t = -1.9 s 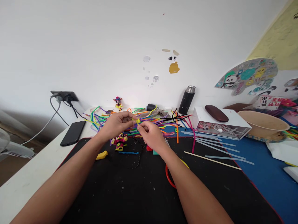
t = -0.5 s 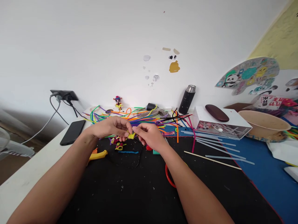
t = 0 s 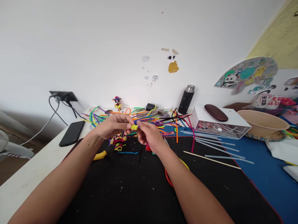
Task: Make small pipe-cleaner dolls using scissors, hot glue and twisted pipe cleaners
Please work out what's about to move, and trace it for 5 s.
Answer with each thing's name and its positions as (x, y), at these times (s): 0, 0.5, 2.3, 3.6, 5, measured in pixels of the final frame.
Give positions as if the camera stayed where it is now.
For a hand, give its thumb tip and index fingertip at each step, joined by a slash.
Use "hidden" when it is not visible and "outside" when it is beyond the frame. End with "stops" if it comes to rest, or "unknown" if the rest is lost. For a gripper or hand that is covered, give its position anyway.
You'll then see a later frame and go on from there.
small yellow and purple pipe-cleaner doll part: (135, 128) (137, 126) (136, 122) (136, 121) (134, 120)
left hand: (132, 127)/(133, 125) (134, 125)/(135, 123) (138, 125)/(137, 122) (142, 125)/(141, 124) (138, 124)/(136, 124)
right hand: (136, 120)/(139, 131) (138, 119)/(141, 128) (138, 119)/(141, 125) (139, 120)/(141, 126) (134, 125)/(138, 127)

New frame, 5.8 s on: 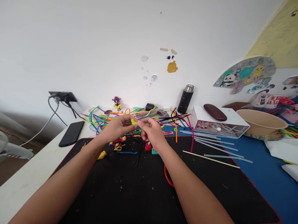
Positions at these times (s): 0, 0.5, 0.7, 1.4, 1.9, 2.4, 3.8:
left hand: (140, 128)/(138, 125) (139, 126)/(137, 124) (137, 124)/(135, 124) (135, 125)/(132, 127) (134, 125)/(132, 127) (137, 123)/(137, 121) (134, 126)/(136, 124)
right hand: (137, 120)/(141, 124) (138, 119)/(141, 125) (137, 121)/(140, 122) (136, 124)/(136, 123) (135, 125)/(135, 122) (138, 124)/(137, 122) (136, 127)/(136, 126)

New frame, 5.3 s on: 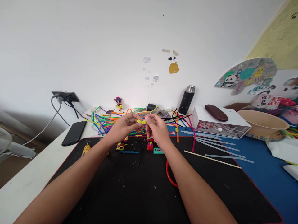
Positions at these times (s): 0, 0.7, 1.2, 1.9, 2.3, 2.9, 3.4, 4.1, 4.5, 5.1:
small yellow and purple pipe-cleaner doll part: (142, 122) (143, 124) (144, 124) (142, 120) (142, 120) (140, 120) (140, 121) (140, 121) (126, 108) (124, 107)
left hand: (144, 124)/(141, 121) (146, 127)/(142, 125) (145, 125)/(143, 125) (144, 121)/(140, 119) (144, 121)/(140, 120) (143, 122)/(140, 119) (143, 123)/(141, 119) (144, 125)/(141, 121) (128, 109)/(127, 108) (126, 109)/(126, 107)
right hand: (145, 116)/(145, 119) (143, 117)/(146, 124) (144, 117)/(147, 124) (143, 118)/(144, 123) (142, 118)/(144, 123) (145, 116)/(145, 122) (144, 118)/(145, 123) (143, 118)/(145, 122) (144, 119)/(146, 124) (137, 135)/(137, 135)

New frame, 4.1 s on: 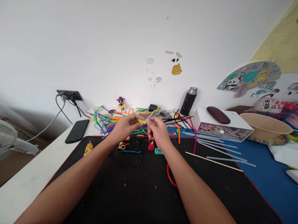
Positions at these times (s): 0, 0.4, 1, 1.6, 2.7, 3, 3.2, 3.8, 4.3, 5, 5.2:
small yellow and purple pipe-cleaner doll part: (142, 121) (129, 108) (127, 107) (122, 104) (129, 107) (131, 109) (132, 110) (133, 111) (136, 114) (138, 117) (138, 117)
left hand: (146, 125)/(144, 121) (131, 109)/(130, 108) (129, 109)/(129, 107) (124, 106)/(126, 104) (130, 110)/(130, 108) (133, 112)/(132, 109) (134, 112)/(132, 109) (134, 113)/(134, 111) (135, 115)/(135, 115) (138, 116)/(138, 118) (138, 117)/(138, 117)
right hand: (146, 118)/(147, 122) (146, 119)/(148, 124) (139, 135)/(139, 135) (143, 129)/(144, 131) (174, 133)/(174, 135) (167, 128)/(168, 126) (165, 127)/(166, 128) (175, 123)/(175, 125) (160, 115)/(160, 118) (158, 116)/(157, 117) (157, 116)/(156, 118)

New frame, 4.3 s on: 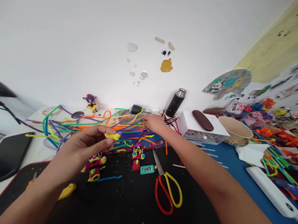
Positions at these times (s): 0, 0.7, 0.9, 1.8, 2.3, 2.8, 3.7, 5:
small yellow and purple pipe-cleaner doll part: (113, 136) (118, 142) (118, 142) (119, 142) (122, 143) (122, 143) (128, 152) (129, 155)
short cream pipe cleaner: hidden hidden hidden hidden (147, 131) (132, 150) (136, 164) (141, 170)
left hand: (113, 140)/(113, 136) (118, 144)/(118, 140) (117, 145)/(118, 141) (121, 146)/(121, 142) (126, 146)/(125, 142) (127, 147)/(124, 143) (131, 157)/(134, 144) (135, 160)/(135, 154)
right hand: (145, 121)/(144, 123) (142, 120)/(141, 122) (142, 121)/(141, 123) (143, 120)/(142, 122) (146, 128)/(148, 132) (130, 143)/(133, 148) (133, 159)/(135, 157) (133, 158)/(135, 158)

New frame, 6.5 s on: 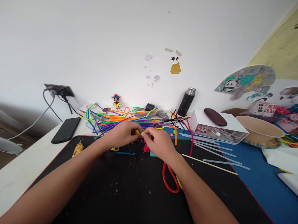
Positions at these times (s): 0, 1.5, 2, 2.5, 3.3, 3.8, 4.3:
left hand: (140, 135)/(141, 136) (144, 139)/(143, 137) (146, 135)/(143, 132) (145, 132)/(141, 129) (140, 130)/(140, 130) (140, 132)/(140, 131) (142, 133)/(142, 134)
right hand: (142, 134)/(143, 138) (144, 131)/(147, 139) (143, 128)/(145, 141) (143, 127)/(145, 136) (142, 132)/(143, 138) (139, 137)/(142, 140) (143, 131)/(145, 137)

